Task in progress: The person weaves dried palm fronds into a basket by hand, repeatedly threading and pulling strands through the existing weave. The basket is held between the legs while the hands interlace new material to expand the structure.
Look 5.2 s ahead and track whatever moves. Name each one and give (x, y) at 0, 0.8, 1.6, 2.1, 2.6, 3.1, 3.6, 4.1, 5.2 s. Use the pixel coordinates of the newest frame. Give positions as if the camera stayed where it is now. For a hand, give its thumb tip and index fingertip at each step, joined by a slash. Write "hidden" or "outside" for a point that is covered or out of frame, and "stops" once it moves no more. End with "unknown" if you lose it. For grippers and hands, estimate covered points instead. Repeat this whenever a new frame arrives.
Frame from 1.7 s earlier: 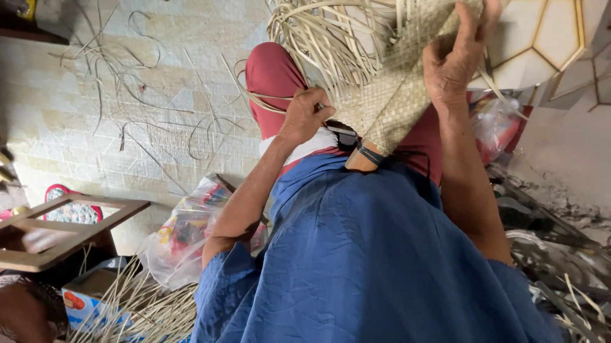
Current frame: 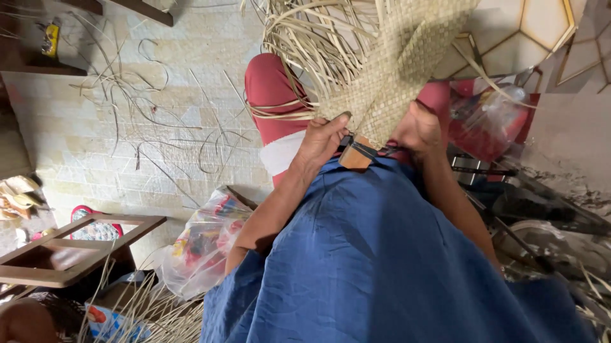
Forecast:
woven palm basket panel on a wooden stick: (384, 69) (391, 76) (380, 87) (381, 89) (382, 75) (383, 77) (376, 73) (378, 68) (383, 65)
left hand: (345, 118)/(330, 126) (384, 141)/(375, 142) (378, 167)/(365, 117) (366, 166)/(373, 159) (362, 139)/(363, 143) (318, 137)/(318, 135) (323, 114)/(321, 117) (322, 116)/(324, 115) (325, 103)/(320, 108)
right hand: (416, 105)/(395, 100) (404, 110)/(397, 89) (389, 100)/(393, 99) (383, 105)/(397, 101) (399, 95)/(402, 95) (409, 104)/(413, 98) (392, 91)/(416, 69) (317, 93)/(322, 101) (347, 94)/(340, 99)

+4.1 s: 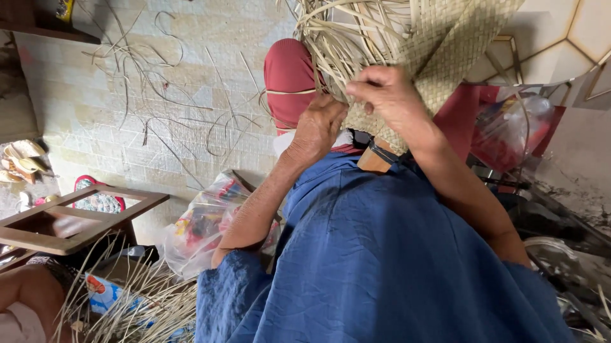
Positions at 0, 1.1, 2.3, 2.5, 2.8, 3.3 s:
left hand: (348, 112)/(349, 111) (352, 98)/(346, 103) (348, 105)/(350, 107) (351, 104)/(347, 110) (358, 106)/(329, 106) (358, 103)/(348, 109)
right hand: (349, 89)/(353, 98) (378, 92)/(370, 96) (356, 99)/(361, 97) (363, 122)/(365, 117) (387, 85)/(384, 82) (364, 105)/(364, 101)

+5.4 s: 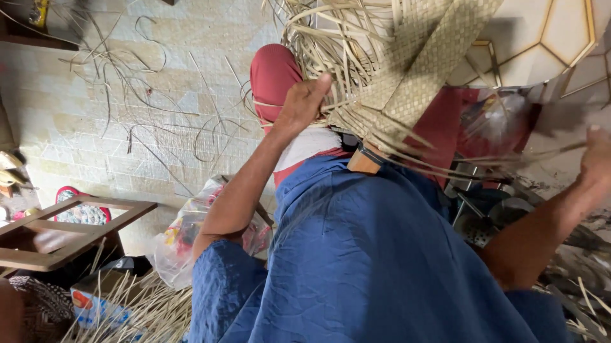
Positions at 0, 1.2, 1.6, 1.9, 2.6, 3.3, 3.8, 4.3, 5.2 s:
left hand: (329, 78)/(313, 106) (336, 105)/(327, 100) (340, 110)/(321, 118) (339, 109)/(338, 120) (340, 107)/(343, 112) (343, 112)/(326, 115) (349, 101)/(336, 113) stops
right hand: (597, 122)/(589, 129) (335, 92)/(343, 94) (337, 88)/(339, 91) (343, 117)/(347, 114) (353, 119)/(355, 123) (347, 89)/(346, 88) (354, 109)/(355, 97) (362, 115)/(363, 116) (365, 101)/(366, 100)

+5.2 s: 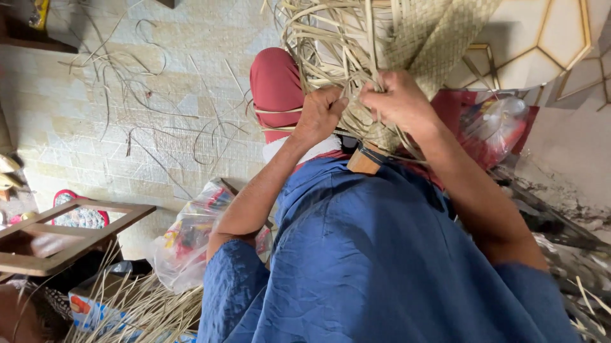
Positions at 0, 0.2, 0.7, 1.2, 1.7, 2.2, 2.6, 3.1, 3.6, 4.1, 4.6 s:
left hand: (346, 99)/(338, 109) (348, 101)/(340, 111) (351, 99)/(336, 108) (354, 104)/(340, 109) (352, 95)/(339, 104) (357, 91)/(345, 104) (361, 99)/(354, 100) (361, 95)/(351, 86) outside/(321, 9) (353, 85)/(340, 106) (359, 99)/(348, 97)
right hand: (364, 100)/(365, 99) (356, 91)/(357, 87) (363, 110)/(378, 112) (370, 81)/(383, 84) (354, 84)/(371, 95) (366, 108)/(367, 111) (478, 77)/(489, 69) (382, 136)/(385, 127) (364, 134)/(360, 129) (355, 131)/(362, 133) (361, 98)/(357, 88)

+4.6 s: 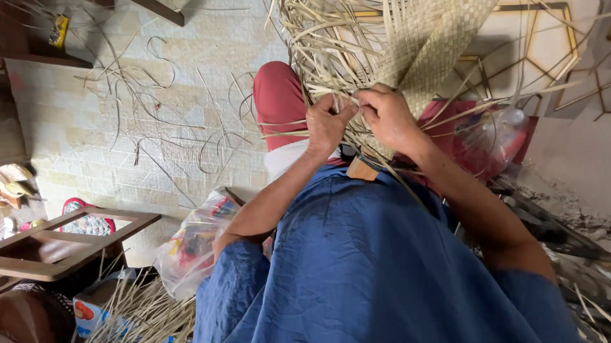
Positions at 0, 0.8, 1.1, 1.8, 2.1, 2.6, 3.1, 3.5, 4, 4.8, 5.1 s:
left hand: (358, 108)/(348, 106) (349, 96)/(356, 92) (178, 87)/(174, 89) (215, 73)/(167, 67) (330, 100)/(317, 105) (338, 112)/(328, 115) (335, 109)/(333, 115) (321, 117)/(325, 121) (341, 111)/(337, 115) (344, 110)/(341, 113) (343, 111)/(332, 117)
right hand: (359, 107)/(356, 98) (359, 108)/(360, 99) (351, 111)/(353, 101) (373, 95)/(372, 84) (377, 93)/(376, 77) (381, 94)/(381, 79) (364, 98)/(361, 83) (343, 87)/(351, 91) (351, 112)/(353, 118) (358, 120)/(349, 116) (354, 91)/(346, 86)

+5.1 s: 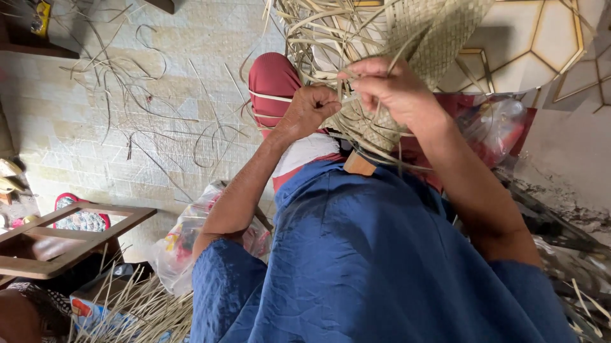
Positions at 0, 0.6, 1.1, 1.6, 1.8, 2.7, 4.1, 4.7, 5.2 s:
left hand: (341, 106)/(330, 112) (347, 101)/(334, 110) (345, 99)/(332, 109) (345, 100)/(336, 106) (347, 108)/(338, 106) (352, 99)/(333, 110) (353, 95)/(329, 103) (352, 96)/(338, 106) (359, 96)/(350, 103)
right hand: (353, 85)/(344, 79) (347, 102)/(348, 105) (350, 114)/(356, 117) (351, 118)/(353, 122) (356, 88)/(347, 84) (363, 94)/(361, 83) (364, 80)/(364, 84) (356, 80)/(357, 77) (397, 105)/(416, 100)

